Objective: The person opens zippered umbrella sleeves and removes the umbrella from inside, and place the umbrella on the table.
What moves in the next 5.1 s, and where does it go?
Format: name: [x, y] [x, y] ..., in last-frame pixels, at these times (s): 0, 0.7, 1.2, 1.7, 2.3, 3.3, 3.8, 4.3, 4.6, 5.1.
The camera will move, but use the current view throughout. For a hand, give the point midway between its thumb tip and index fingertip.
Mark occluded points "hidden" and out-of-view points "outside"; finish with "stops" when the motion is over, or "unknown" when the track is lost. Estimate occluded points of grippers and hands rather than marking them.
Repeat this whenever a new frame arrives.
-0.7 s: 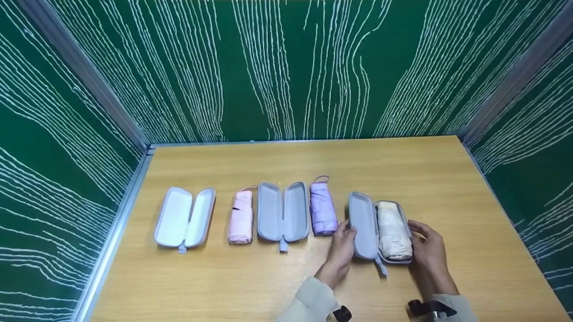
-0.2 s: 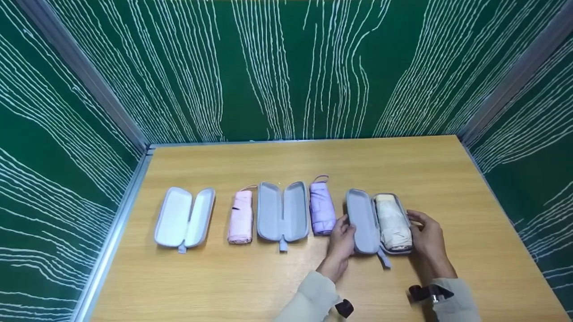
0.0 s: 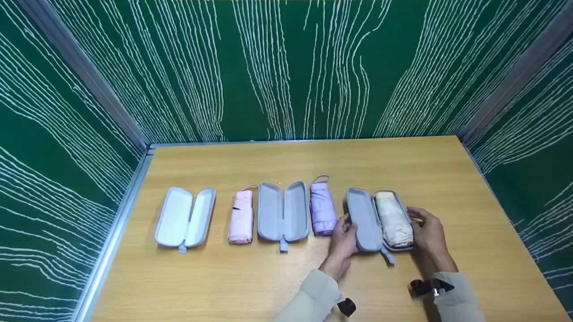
gray zippered umbrella case: [378, 221] [381, 213] [381, 213] [382, 212] [381, 213] [382, 214] [380, 210] stops
cream folded umbrella: [394, 219] [396, 212] [395, 211] [396, 211] [395, 209] [405, 204] [428, 195] [435, 204] stops
left hand: [363, 216] [366, 209] [368, 208] [369, 208] [372, 211] [371, 211] [367, 208] [365, 206] [365, 207] [370, 206]
right hand: [422, 213] [425, 207] [407, 211] [405, 213] [407, 210] [420, 200] [444, 194] [447, 204] stops

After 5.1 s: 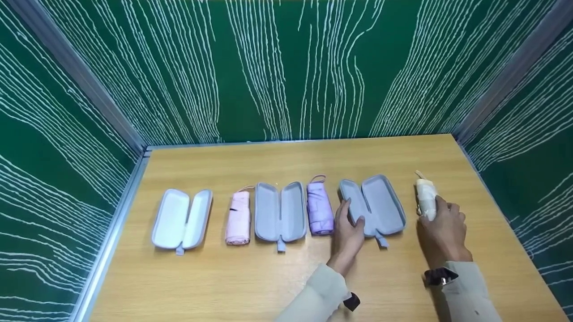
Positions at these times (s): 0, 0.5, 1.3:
left hand: [366, 206] [357, 199] [333, 201]

